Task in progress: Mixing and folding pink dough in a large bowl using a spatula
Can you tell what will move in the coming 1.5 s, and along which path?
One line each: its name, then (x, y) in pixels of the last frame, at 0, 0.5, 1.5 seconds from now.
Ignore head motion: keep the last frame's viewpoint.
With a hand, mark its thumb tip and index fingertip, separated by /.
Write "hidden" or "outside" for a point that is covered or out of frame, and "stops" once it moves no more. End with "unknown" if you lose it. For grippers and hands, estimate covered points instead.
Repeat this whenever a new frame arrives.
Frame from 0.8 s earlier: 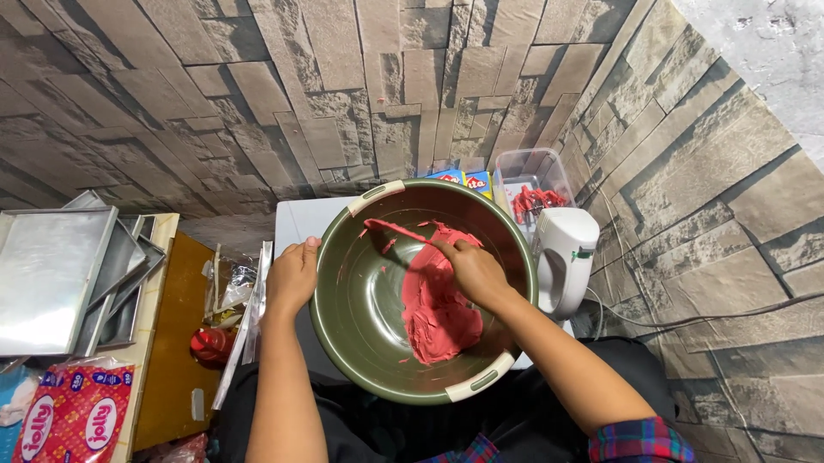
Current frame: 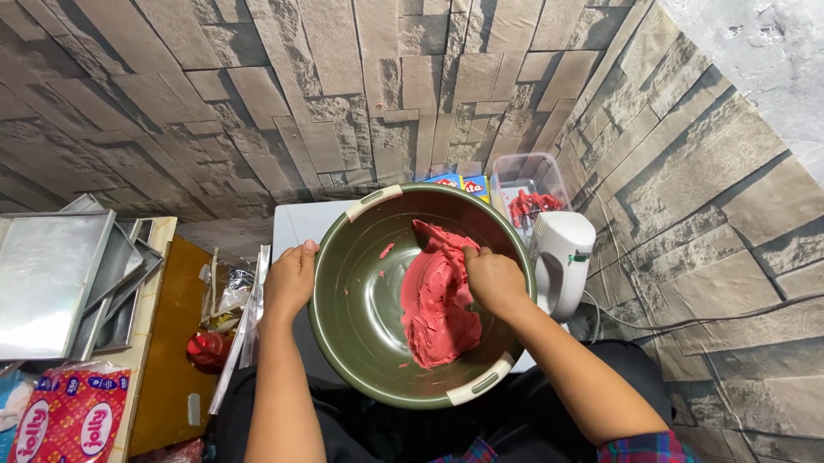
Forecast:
red spatula: (448, 240) (389, 287) (399, 283)
left hand: (306, 240)/(319, 251) (311, 241)/(317, 262) (320, 237)/(321, 225)
right hand: (481, 269)/(471, 254) (445, 298)/(423, 289) (456, 282)/(435, 280)

